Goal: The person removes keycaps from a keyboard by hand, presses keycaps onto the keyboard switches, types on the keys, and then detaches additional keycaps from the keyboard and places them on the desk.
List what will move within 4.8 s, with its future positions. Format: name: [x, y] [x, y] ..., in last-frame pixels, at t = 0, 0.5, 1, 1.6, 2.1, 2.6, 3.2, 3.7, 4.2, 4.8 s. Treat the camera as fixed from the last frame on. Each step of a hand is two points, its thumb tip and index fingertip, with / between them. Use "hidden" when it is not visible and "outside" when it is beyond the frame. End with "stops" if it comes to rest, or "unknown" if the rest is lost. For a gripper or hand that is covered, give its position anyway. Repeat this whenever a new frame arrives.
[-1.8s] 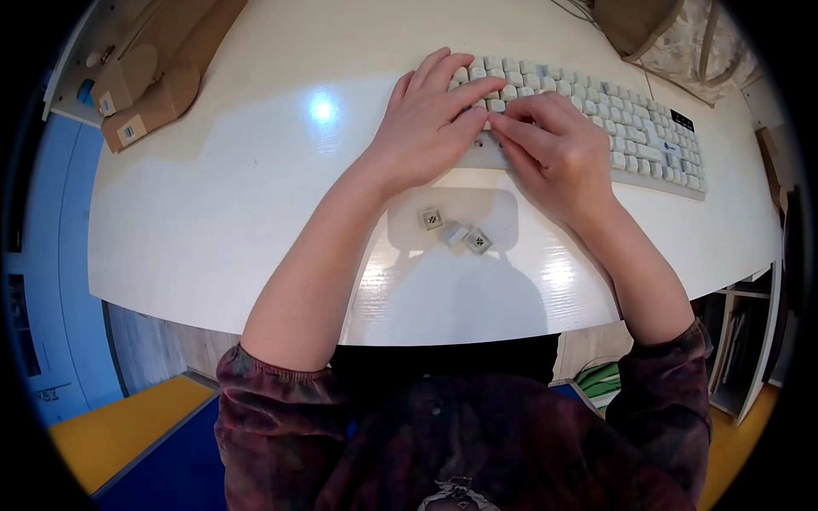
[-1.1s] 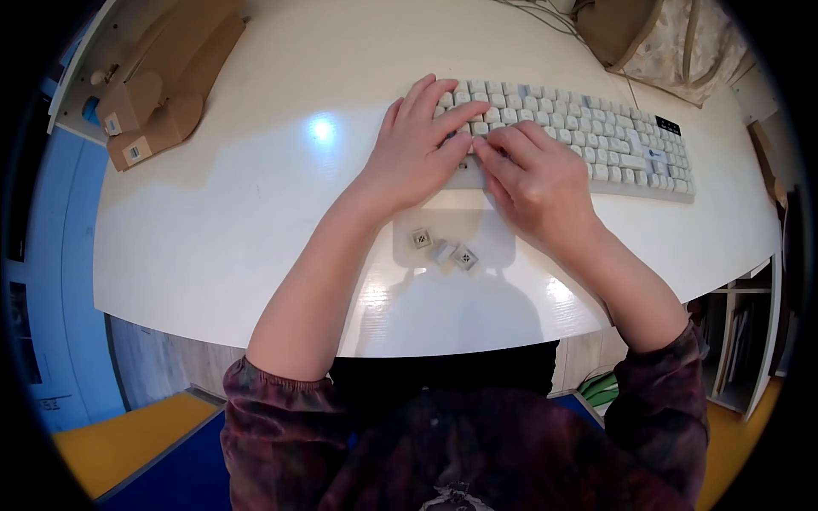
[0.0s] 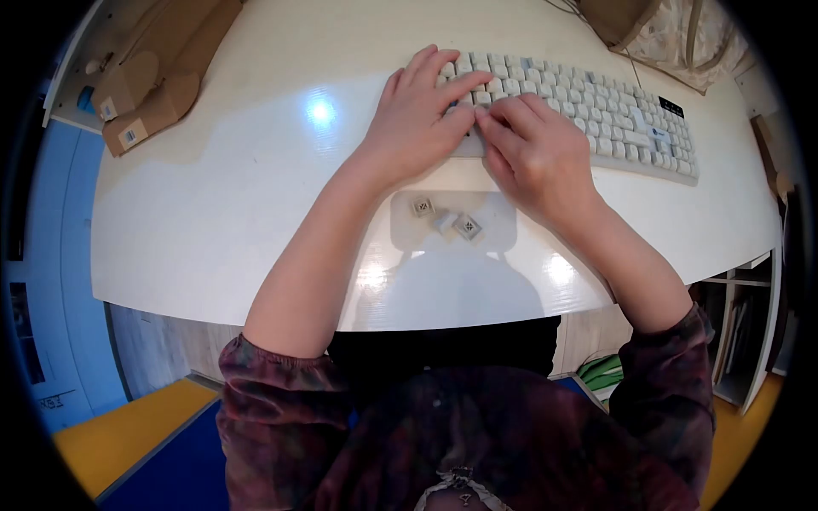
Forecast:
right hand: [492, 135]/[489, 123] [491, 127]/[485, 114] [494, 128]/[489, 115] [493, 129]/[487, 115] [484, 118]/[485, 100] [483, 116]/[484, 102] [481, 117]/[484, 108] [481, 115]/[483, 104] [490, 106]/[489, 96] [479, 108]/[489, 108]

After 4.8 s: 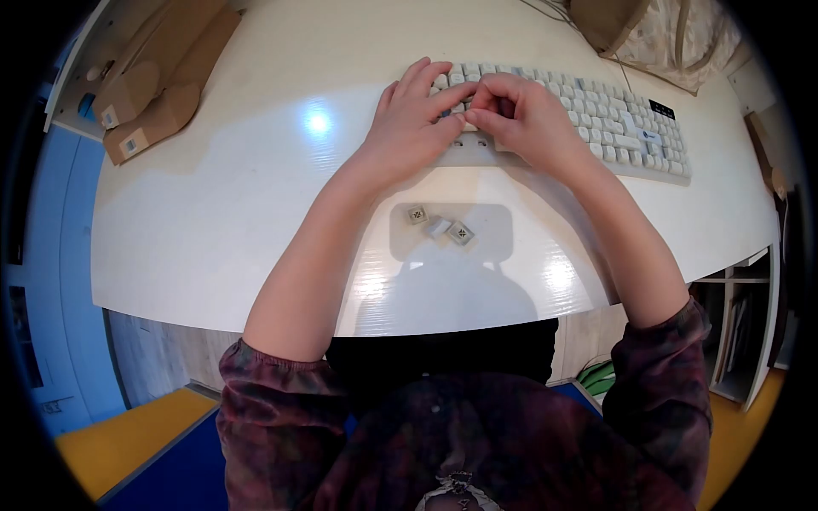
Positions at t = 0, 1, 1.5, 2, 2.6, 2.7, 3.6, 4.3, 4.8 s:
white keycap: [469, 124] [474, 110] [483, 122] [488, 124] [488, 124] [487, 125] [478, 91] [471, 110] [472, 123]
left hand: [459, 119]/[468, 86] [448, 142]/[469, 85] [464, 131]/[472, 86] [476, 122]/[468, 86] [465, 113]/[470, 86] [462, 112]/[468, 85] [476, 98]/[470, 100] [447, 83]/[440, 71] [462, 122]/[447, 69]
right hand: [471, 118]/[481, 118] [482, 119]/[480, 109] [491, 131]/[495, 124] [492, 130]/[498, 126] [493, 119]/[489, 116] [494, 124]/[490, 118] [485, 94]/[481, 92] [477, 118]/[478, 102] [477, 129]/[480, 118]

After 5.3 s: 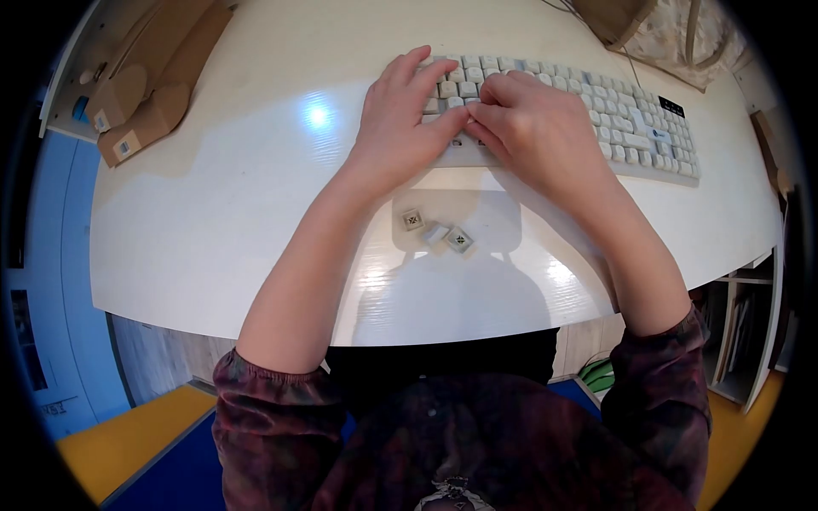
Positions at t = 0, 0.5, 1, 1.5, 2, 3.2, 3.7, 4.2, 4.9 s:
left hand: [464, 114]/[451, 66] [462, 112]/[457, 68] [462, 108]/[457, 67] [463, 115]/[459, 72] stops

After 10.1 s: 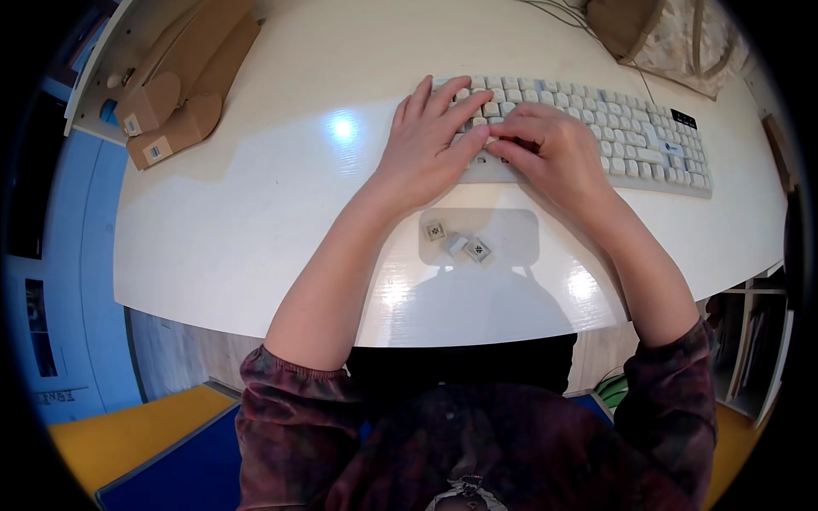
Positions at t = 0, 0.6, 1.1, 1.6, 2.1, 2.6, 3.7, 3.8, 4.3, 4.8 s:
white keycap: [436, 230] [436, 230] [436, 230] [436, 230] [436, 230] [436, 230] [512, 116] stops
left hand: [484, 130]/[485, 98] [479, 130]/[485, 96] [480, 131]/[485, 96] [483, 134]/[486, 97] [476, 126]/[485, 96] [481, 128]/[485, 95] [502, 131]/[507, 104] [503, 130]/[506, 104] [503, 134]/[500, 99] [501, 133]/[498, 99]
right hand: [501, 146]/[495, 134] [497, 158]/[495, 136] [497, 148]/[498, 140] [500, 147]/[496, 140] [503, 160]/[503, 150] [444, 251]/[449, 219] [528, 118]/[510, 106] [524, 124]/[507, 104] [521, 131]/[510, 104] [524, 131]/[514, 104]

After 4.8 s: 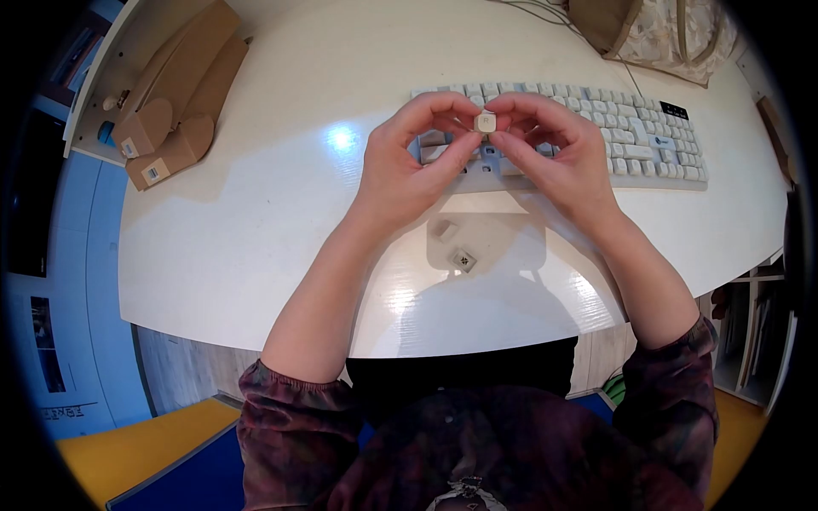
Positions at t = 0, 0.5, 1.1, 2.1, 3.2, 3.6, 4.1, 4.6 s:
white keycap: [486, 123] [488, 129] [490, 149] stops
right hand: [499, 139]/[487, 112] [499, 142]/[497, 122] [495, 153]/[504, 146] [497, 156]/[499, 145] [495, 155]/[499, 148] [498, 151]/[501, 138] stops

